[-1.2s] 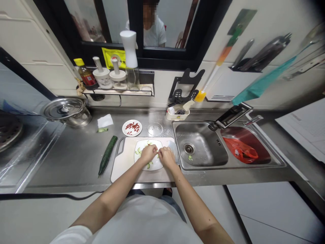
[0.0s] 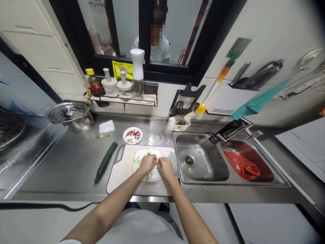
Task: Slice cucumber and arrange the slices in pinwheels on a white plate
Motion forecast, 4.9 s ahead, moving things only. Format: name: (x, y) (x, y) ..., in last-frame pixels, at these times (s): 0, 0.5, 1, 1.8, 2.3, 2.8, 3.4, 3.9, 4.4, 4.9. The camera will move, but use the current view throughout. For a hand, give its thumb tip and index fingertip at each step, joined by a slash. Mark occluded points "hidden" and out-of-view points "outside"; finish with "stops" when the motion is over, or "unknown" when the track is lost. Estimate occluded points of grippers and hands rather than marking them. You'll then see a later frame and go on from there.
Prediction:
small red goji berry: hidden hidden hidden hidden hidden (131, 133) (139, 149) (148, 165) (146, 171) (146, 172)
left hand: (155, 161)/(156, 161) (150, 154)/(152, 154) (128, 137)/(128, 137) (131, 136)/(131, 133) (133, 136)/(132, 135) (134, 132)/(133, 132) unknown
right hand: (159, 162)/(159, 163) (161, 161)/(159, 162) (161, 161)/(159, 163) (162, 161)/(160, 163) (162, 161)/(161, 164) (161, 161)/(159, 163) (156, 161)/(154, 161) (150, 167)/(149, 168) (148, 171)/(148, 175) (149, 171)/(148, 175)

